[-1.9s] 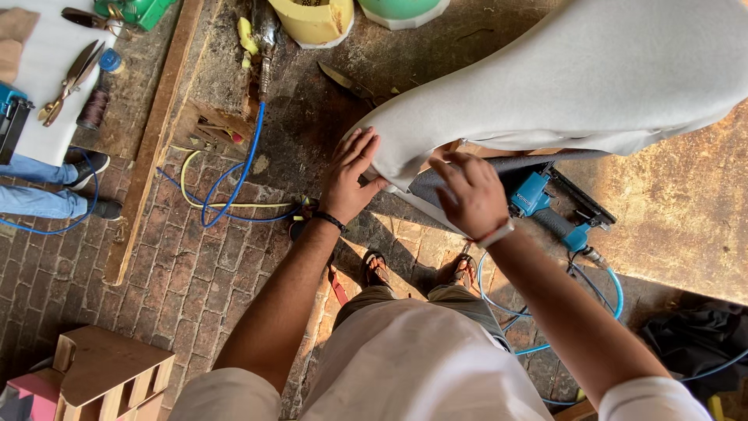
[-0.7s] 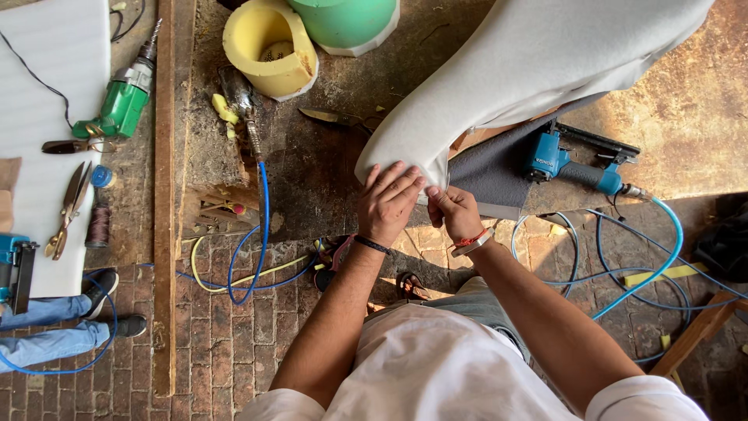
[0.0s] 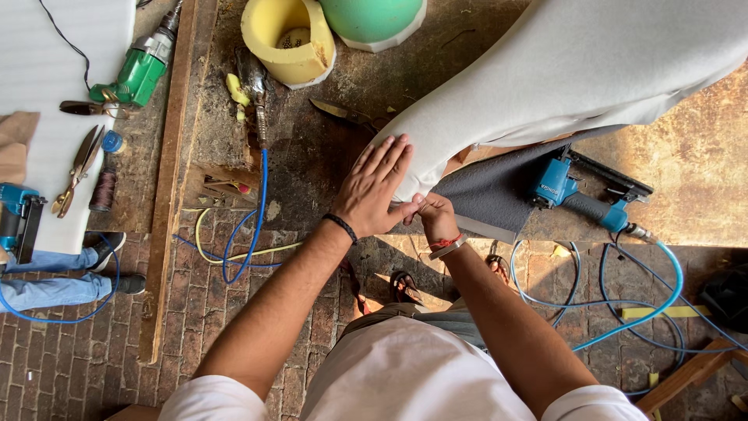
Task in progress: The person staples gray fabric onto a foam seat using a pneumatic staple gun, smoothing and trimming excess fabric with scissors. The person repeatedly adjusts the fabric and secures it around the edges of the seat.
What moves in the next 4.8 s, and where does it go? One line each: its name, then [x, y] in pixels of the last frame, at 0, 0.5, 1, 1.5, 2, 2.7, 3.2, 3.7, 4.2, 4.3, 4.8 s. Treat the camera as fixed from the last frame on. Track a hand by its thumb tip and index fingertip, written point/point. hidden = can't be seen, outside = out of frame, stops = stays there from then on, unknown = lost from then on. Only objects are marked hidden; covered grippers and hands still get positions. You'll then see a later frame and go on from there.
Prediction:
foam seat covered in gray fabric: [573, 68] [573, 71] [560, 76] [567, 94] [565, 85] [568, 70] [564, 81] [550, 92] [547, 92] [543, 92] [537, 95]
teal pneumatic staple gun: [588, 193] [588, 193] [588, 193] [588, 193] [588, 193] [591, 193] [507, 219] [470, 216] [464, 220] [466, 222] [475, 222]
left hand: [414, 194]/[404, 141] [413, 194]/[411, 154] [414, 191]/[420, 182] [407, 212]/[423, 207] [407, 165]/[401, 125] [411, 194]/[407, 136] [409, 198]/[403, 137] [407, 200]/[401, 138] [401, 200]/[401, 139] [398, 199]/[401, 140] [395, 201]/[399, 142]
right hand: [414, 189]/[403, 203] [443, 174]/[426, 165] [448, 188]/[437, 198] [424, 200]/[417, 207] [415, 189]/[410, 198] [529, 209]/[573, 176] [494, 231]/[500, 216] [451, 218]/[451, 202] [446, 223]/[446, 215] [447, 224]/[447, 217] [455, 218]/[453, 218]

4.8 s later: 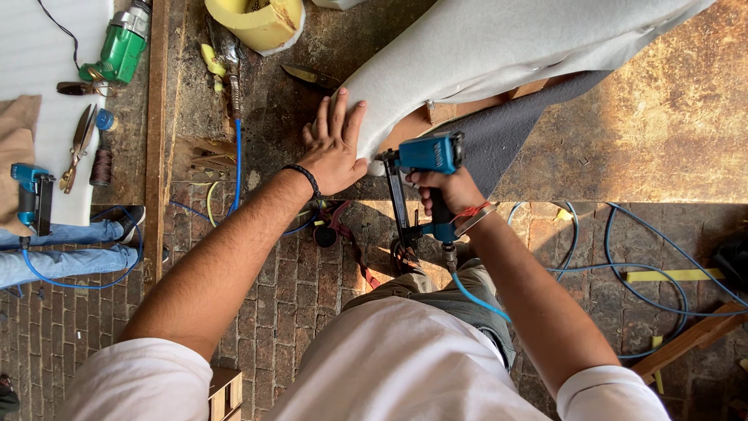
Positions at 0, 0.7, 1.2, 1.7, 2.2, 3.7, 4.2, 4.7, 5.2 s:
foam seat covered in gray fabric: [503, 41] [519, 27] outside outside [532, 10] outside outside outside outside
teal pneumatic staple gun: [427, 181] [437, 151] [614, 148] [734, 105] outside outside outside outside outside
left hand: [361, 164]/[359, 102] [358, 166]/[358, 101] [369, 122]/[337, 81] [405, 100]/[350, 63] outside outside outside outside [643, 18]/outside
right hand: [415, 179]/[415, 179] [421, 149]/[418, 160] [587, 148]/[593, 155] [668, 143]/[717, 88] [690, 127]/[729, 93] outside outside/[725, 27] [746, 20]/[724, 26] [701, 45]/[681, 51]

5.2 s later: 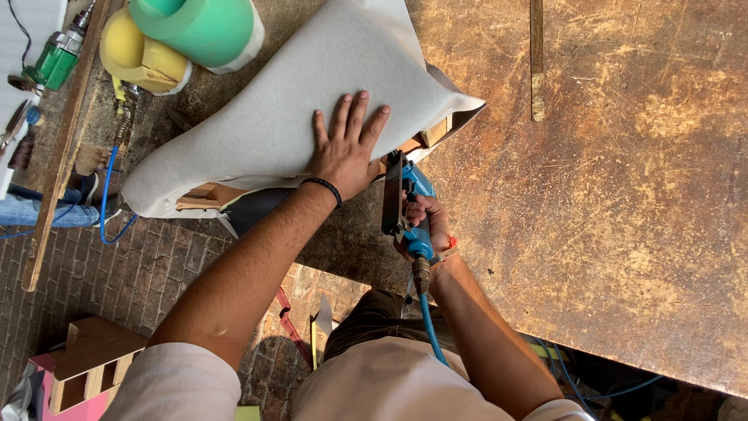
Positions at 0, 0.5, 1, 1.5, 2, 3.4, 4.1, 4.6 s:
foam seat covered in gray fabric: [304, 117] [298, 118] [287, 124] [266, 124] [264, 135] [255, 163] [378, 207] [470, 240]
teal pneumatic staple gun: [409, 205] [408, 199] [416, 207] [382, 225] [342, 233] [445, 264] [464, 331] [482, 399]
left hand: [376, 164]/[383, 105] [368, 164]/[383, 105] [355, 153]/[379, 101] [341, 168]/[341, 108] [341, 158]/[352, 112] [368, 197]/[348, 136] [503, 332]/[518, 324] [482, 317]/[494, 304]
right hand: [418, 194]/[406, 194] [407, 194]/[400, 192] [420, 199]/[411, 196] [394, 248]/[395, 201] [358, 244]/[352, 204] [441, 278]/[439, 241] [476, 385]/[484, 377] [492, 369]/[494, 356]

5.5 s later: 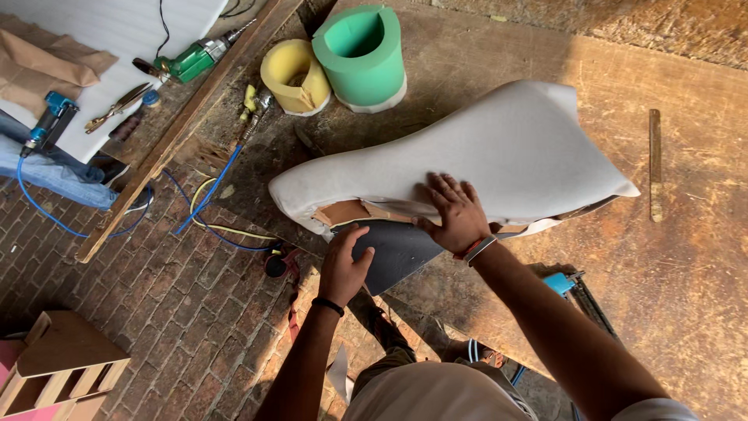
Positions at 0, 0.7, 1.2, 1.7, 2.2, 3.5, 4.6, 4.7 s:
foam seat covered in gray fabric: [462, 164] [449, 185] [446, 238] [443, 256] [508, 210] [480, 212] [429, 231] [429, 230]
teal pneumatic staple gun: [575, 302] [575, 302] [575, 302] [575, 302] hidden [575, 329] [674, 294] [674, 294]
left hand: [371, 250]/[365, 229] [355, 238]/[353, 170] [358, 295]/[339, 259] [355, 299]/[388, 281] [393, 196]/[430, 189] [384, 242]/[388, 228] [308, 296]/[347, 286] [323, 295]/[338, 283]
right hand: [416, 220]/[426, 182] [407, 241]/[427, 187] [481, 216]/[479, 178] [495, 199]/[496, 195] [636, 234]/[624, 205] [555, 318]/[563, 300] [540, 230]/[573, 226] [536, 240]/[552, 241]

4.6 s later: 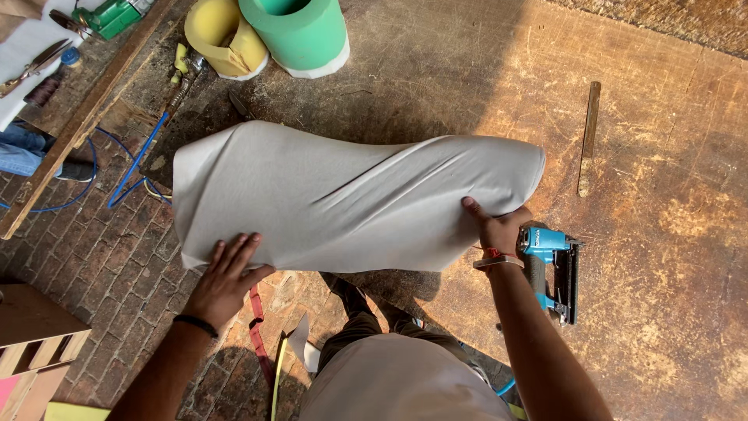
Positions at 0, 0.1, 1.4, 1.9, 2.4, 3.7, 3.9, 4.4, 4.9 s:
foam seat covered in gray fabric: [351, 205] [351, 203] [345, 198] [347, 190] [333, 186] [345, 203] [344, 199] [343, 200] [341, 212]
left hand: [232, 270]/[275, 259] [249, 268]/[264, 256] [390, 210]/[392, 200] [398, 217]/[400, 215] [405, 225]/[404, 218] [399, 283]/[399, 277] [399, 278]/[395, 274] [400, 282]/[398, 280] [399, 164]/[409, 161]
right hand: [466, 202]/[500, 198] [462, 212]/[480, 213] [421, 224]/[427, 206] [412, 210]/[417, 203] [419, 202]/[423, 198] [479, 236]/[480, 233] [467, 242]/[473, 251] [428, 250]/[435, 243] [433, 239]/[435, 226]

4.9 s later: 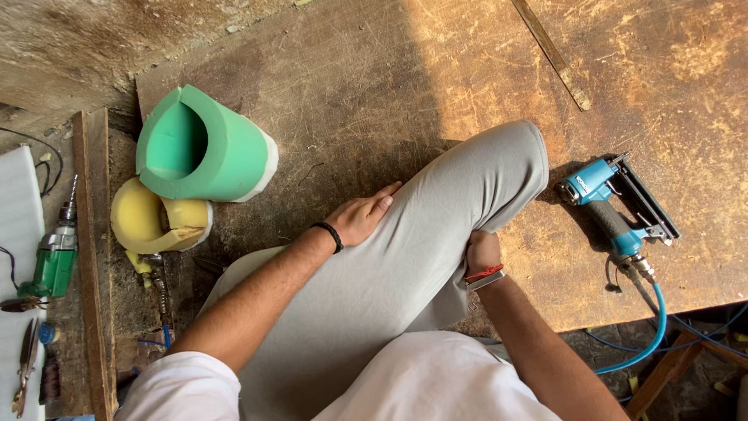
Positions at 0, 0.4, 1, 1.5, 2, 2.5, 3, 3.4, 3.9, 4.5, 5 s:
foam seat covered in gray fabric: [368, 275] [373, 275] [378, 262] [368, 268] [361, 265] [359, 256] [360, 257] [362, 254] [362, 261] [360, 266] [379, 275]
teal pneumatic staple gun: [615, 208] [615, 208] [615, 208] [615, 208] [615, 208] [615, 208] [605, 215] [490, 284] [475, 288] [630, 241] [651, 267]
left hand: [387, 195]/[391, 181] [414, 221]/[411, 178] [462, 293]/[464, 241] [446, 262]/[425, 202] [430, 247]/[414, 191] [397, 231]/[409, 182] [391, 235]/[408, 181] [389, 236]/[408, 184] [397, 231]/[411, 184] [430, 241]/[407, 188] [500, 217]/[490, 166]
right hand: [468, 231]/[459, 216] [471, 253]/[459, 239] [463, 276]/[446, 243] [446, 254]/[446, 228] [432, 239]/[430, 229] [460, 241]/[481, 203] [567, 223]/[585, 191] [463, 283]/[469, 273] [459, 289]/[466, 276] [589, 247]/[610, 208] [529, 212]/[508, 217]

